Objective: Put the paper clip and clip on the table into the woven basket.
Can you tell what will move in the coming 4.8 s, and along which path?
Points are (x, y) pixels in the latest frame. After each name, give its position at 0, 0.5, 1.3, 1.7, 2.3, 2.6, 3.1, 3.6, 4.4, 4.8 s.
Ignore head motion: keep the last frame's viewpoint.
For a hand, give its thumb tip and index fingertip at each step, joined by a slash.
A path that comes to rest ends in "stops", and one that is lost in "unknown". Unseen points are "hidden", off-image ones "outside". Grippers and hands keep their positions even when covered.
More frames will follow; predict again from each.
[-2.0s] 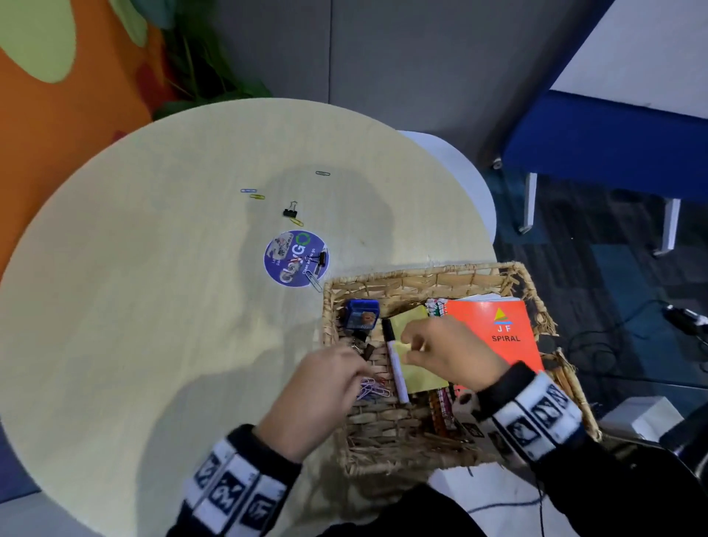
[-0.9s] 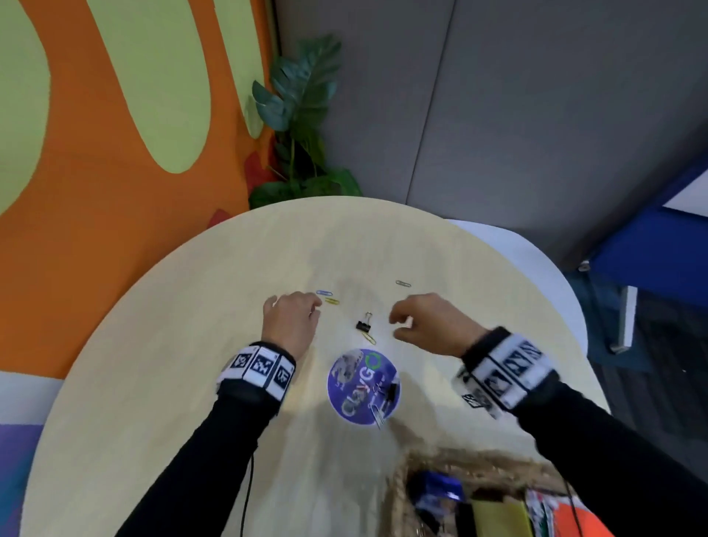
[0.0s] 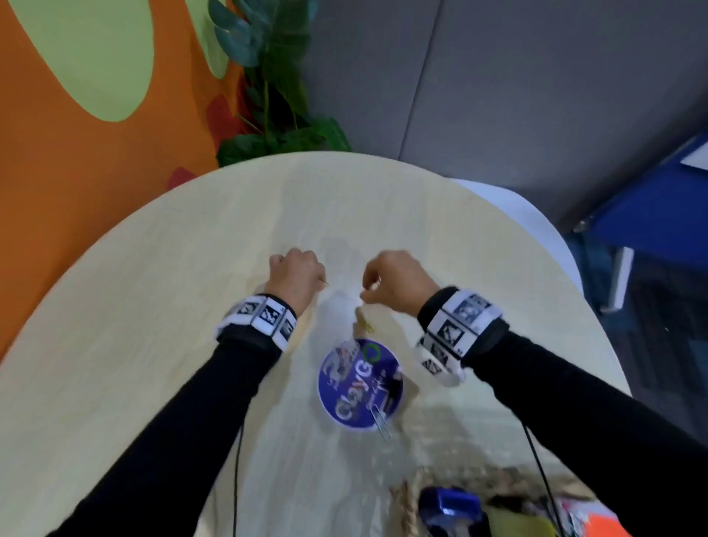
yellow paper clip: (339, 275) (356, 269) hidden hidden hidden hidden hidden hidden hidden hidden
black binder clip: (371, 288) outside hidden hidden hidden hidden hidden hidden hidden hidden
left hand: (319, 277)/(323, 279) (352, 272)/(358, 269) outside outside (314, 324)/(322, 313) (295, 280)/(298, 275) (310, 274)/(308, 269) (304, 264)/(300, 264) outside outside
right hand: (363, 295)/(366, 292) outside outside outside (397, 308)/(393, 312) (368, 315)/(372, 315) (382, 310)/(383, 314) (502, 533)/outside outside outside

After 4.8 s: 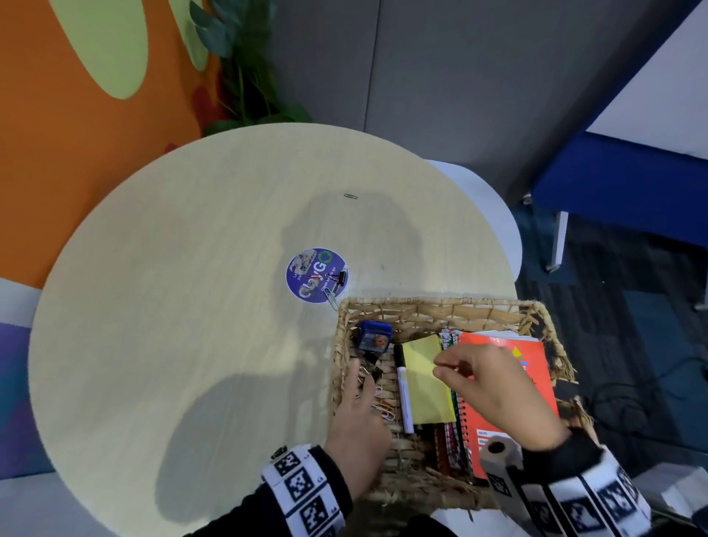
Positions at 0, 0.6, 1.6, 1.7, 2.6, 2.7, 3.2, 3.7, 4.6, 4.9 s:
black binder clip: (342, 278) (342, 278) (338, 268) (349, 256) (383, 359) (376, 370) hidden hidden hidden hidden
large pale paper clip: (332, 300) (332, 300) (332, 300) (332, 300) (332, 300) (332, 300) (332, 300) (327, 301) (315, 302) (338, 319)
green paper clip: (351, 196) (351, 196) (351, 196) (351, 196) (351, 196) (351, 196) (351, 196) (351, 196) (356, 186) (358, 181)
left hand: (362, 447)/(354, 446) (298, 261)/(303, 260) (307, 270)/(310, 271) (309, 270)/(310, 268) (370, 441)/(371, 435) (376, 423)/(372, 422) (388, 345)/(394, 345) (329, 295)/(334, 292) (315, 313)/(310, 308) (327, 326)/(335, 332)
right hand: (435, 369)/(433, 370) (393, 247)/(391, 249) (339, 273)/(346, 257) (351, 268)/(356, 258) (383, 370)/(397, 362) (404, 359)/(411, 349) (447, 360)/(442, 346) (406, 241)/(403, 239) (350, 201)/(356, 206) (361, 187)/(360, 186)

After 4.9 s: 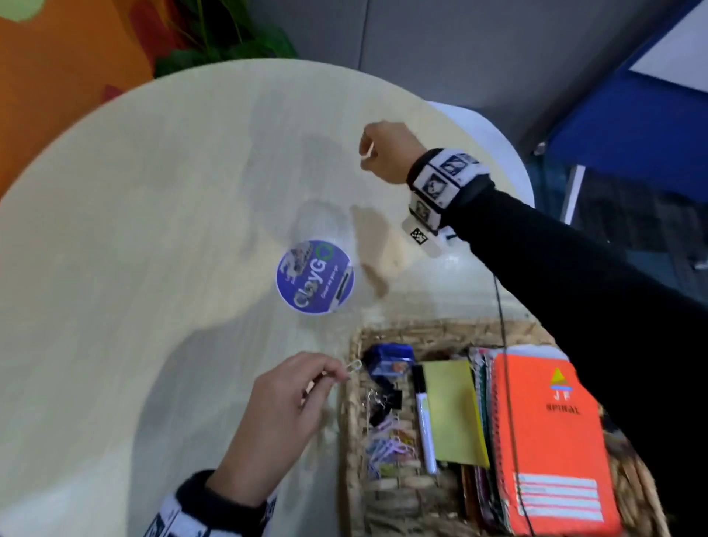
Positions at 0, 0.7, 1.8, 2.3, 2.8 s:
large pale paper clip: (352, 367) (368, 432) hidden hidden hidden
woven basket of stationery: (487, 434) (487, 434) (471, 417) (492, 443) (286, 365)
left hand: (338, 382)/(349, 387) (341, 466)/(370, 436) (371, 459)/(323, 403) (367, 481)/(351, 474) (109, 515)/(109, 509)
right hand: (370, 162)/(368, 158) (408, 441)/(403, 440) (642, 535)/(646, 507) (632, 532)/(631, 511) (454, 309)/(434, 300)

